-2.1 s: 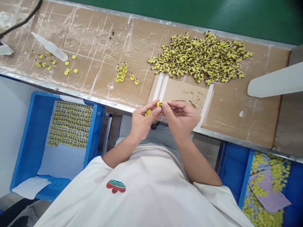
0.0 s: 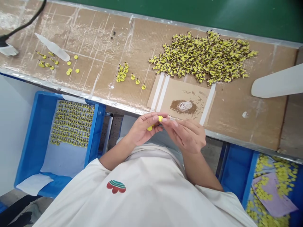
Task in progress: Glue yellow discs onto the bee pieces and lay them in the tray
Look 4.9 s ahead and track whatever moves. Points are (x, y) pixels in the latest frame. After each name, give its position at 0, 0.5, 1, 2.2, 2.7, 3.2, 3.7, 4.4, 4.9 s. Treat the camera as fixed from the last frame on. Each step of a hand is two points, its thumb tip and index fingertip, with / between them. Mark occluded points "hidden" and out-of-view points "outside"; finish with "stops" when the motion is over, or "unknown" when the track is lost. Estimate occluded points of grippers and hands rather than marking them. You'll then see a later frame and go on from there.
yellow disc: (160, 119) (153, 111) (152, 106) (158, 97) (166, 91) (171, 92) (169, 92) (166, 94) (166, 94)
yellow and black bee piece: hidden hidden hidden (212, 85) (227, 88) (222, 93) (196, 104) (192, 105) (190, 105)
yellow disc: (150, 128) (145, 123) hidden (152, 110) (160, 99) (161, 101) (161, 102) hidden hidden
left hand: (158, 115)/(165, 114) (151, 108)/(153, 107) (152, 107)/(152, 102) (156, 96)/(160, 90) (166, 90)/(163, 88) (172, 94)/(166, 90) (169, 91)/(169, 88) (165, 90)/(167, 91) (165, 91)/(169, 90)
right hand: (162, 127)/(164, 128) (172, 124)/(176, 116) (221, 93)/(230, 87) (211, 85)/(214, 83) (233, 87)/(230, 87) (225, 93)/(230, 91) (198, 106)/(203, 103) (194, 106)/(197, 105) (192, 107)/(196, 104)

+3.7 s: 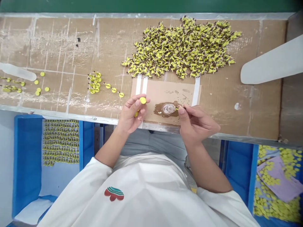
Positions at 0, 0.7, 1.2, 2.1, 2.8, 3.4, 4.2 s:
yellow disc: (143, 100) (141, 103) (139, 104) (140, 104) (141, 103) (151, 114) (159, 120)
yellow and black bee piece: (177, 108) (173, 110) (170, 110) (173, 113) (171, 112) (198, 115) (165, 122)
left hand: (141, 100)/(143, 96) (139, 99)/(142, 99) (136, 102)/(143, 99) (137, 102)/(142, 99) (139, 100)/(142, 99) (152, 117)/(153, 108) (157, 120)/(162, 113)
right hand: (179, 111)/(183, 107) (175, 111)/(178, 109) (174, 111)/(176, 109) (174, 113)/(177, 111) (171, 113)/(175, 109) (202, 113)/(204, 111) (170, 121)/(177, 119)

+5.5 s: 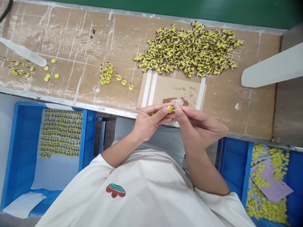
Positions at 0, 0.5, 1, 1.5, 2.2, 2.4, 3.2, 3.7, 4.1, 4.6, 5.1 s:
yellow disc: (170, 110) (169, 110) (169, 109) (166, 109) (148, 110) (143, 109) (134, 93) stops
yellow and black bee piece: (173, 110) (171, 110) (172, 110) (168, 109) (148, 109) (144, 109) (133, 91) stops
yellow disc: hidden hidden hidden hidden hidden hidden (110, 120) (117, 119) (127, 120) (141, 122) (135, 113)
yellow disc: hidden hidden (152, 118) (143, 118) (131, 119) (128, 119) (109, 124) (117, 123) (126, 124) (129, 129) hidden
left hand: (169, 108)/(171, 104) (169, 108)/(170, 104) (172, 113)/(172, 105) (169, 112)/(167, 104) (149, 112)/(148, 105) (143, 112)/(143, 105) (100, 107)/(115, 103) (109, 106)/(123, 100) (123, 107)/(137, 103) (141, 125)/(142, 116) (134, 113)/(134, 109)
right hand: (177, 113)/(184, 108) (174, 112)/(180, 108) (175, 111)/(180, 107) (172, 108)/(176, 105) (150, 108)/(156, 105) (145, 108)/(151, 104) (130, 94)/(133, 91) (127, 122)/(122, 117) (132, 121)/(131, 115) (143, 122)/(146, 117) (190, 80)/(196, 77)

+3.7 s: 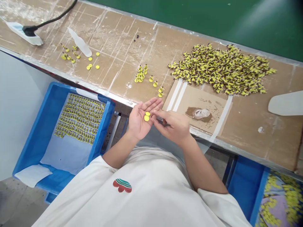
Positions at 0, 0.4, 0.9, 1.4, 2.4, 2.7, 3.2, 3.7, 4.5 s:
yellow disc: (148, 114) (157, 117) (173, 121) (167, 112) (166, 111) (168, 111) (170, 110) (179, 107) (177, 108)
yellow disc: (146, 118) (155, 121) (160, 125) hidden hidden (159, 122) hidden hidden hidden
yellow and black bee piece: hidden hidden hidden hidden hidden (230, 103) (233, 108) (211, 112) (209, 110)
left hand: (143, 101)/(157, 99) (156, 105)/(171, 104) (174, 123)/(174, 116) (167, 112)/(166, 108) (166, 111)/(164, 107) (168, 111)/(166, 107) (170, 112)/(168, 106) (179, 109)/(178, 103) (177, 109)/(176, 104)
right hand: (156, 119)/(154, 113) (161, 119)/(161, 113) (176, 121)/(175, 119) (223, 94)/(228, 93) (238, 97)/(249, 89) (229, 105)/(231, 102) (238, 104)/(242, 101) (214, 113)/(217, 110) (213, 111)/(215, 108)

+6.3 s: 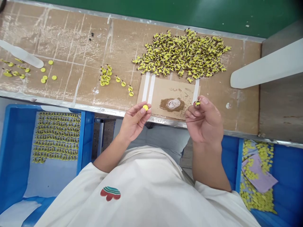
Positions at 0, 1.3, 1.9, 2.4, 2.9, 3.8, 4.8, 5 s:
yellow disc: (145, 108) (161, 114) (153, 110) (152, 109) (152, 109) (156, 112) (158, 113) (158, 113)
yellow and black bee piece: (197, 103) (194, 112) (180, 103) (176, 102) (183, 102) (209, 108) (212, 113) (210, 113)
left hand: (145, 109)/(144, 103) (161, 115)/(162, 109) (151, 110)/(153, 105) (151, 109)/(153, 105) (151, 109)/(152, 105) (155, 112)/(156, 107) (158, 114)/(159, 108) (158, 114)/(159, 108)
right hand: (200, 100)/(197, 100) (194, 107)/(184, 112) (184, 102)/(187, 101) (179, 102)/(182, 100) (187, 103)/(190, 101) (209, 105)/(204, 106) (207, 105)/(199, 108) (209, 106)/(201, 107)

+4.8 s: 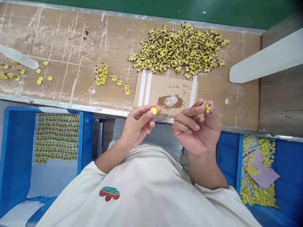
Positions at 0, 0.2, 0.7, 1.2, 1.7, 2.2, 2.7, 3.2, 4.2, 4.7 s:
yellow disc: (153, 111) (154, 111) (155, 110) (159, 113) (156, 115) (157, 115) (158, 114) stops
yellow and black bee piece: (207, 108) (206, 109) (194, 112) (168, 114) (186, 108) (193, 110) (206, 119) (172, 118) (165, 116) (164, 116)
left hand: (153, 111)/(155, 105) (153, 112)/(155, 105) (155, 111)/(156, 105) (158, 113)/(161, 108) (154, 114)/(158, 109) (155, 114)/(158, 109) (156, 114)/(159, 109) (158, 114)/(161, 109) stops
right hand: (203, 101)/(194, 104) (205, 102)/(197, 104) (199, 109)/(202, 107) (171, 116)/(180, 110) (188, 103)/(185, 103) (191, 104)/(185, 104) (204, 110)/(183, 112) (177, 118)/(186, 111) (169, 119)/(177, 110) (168, 119)/(175, 111)

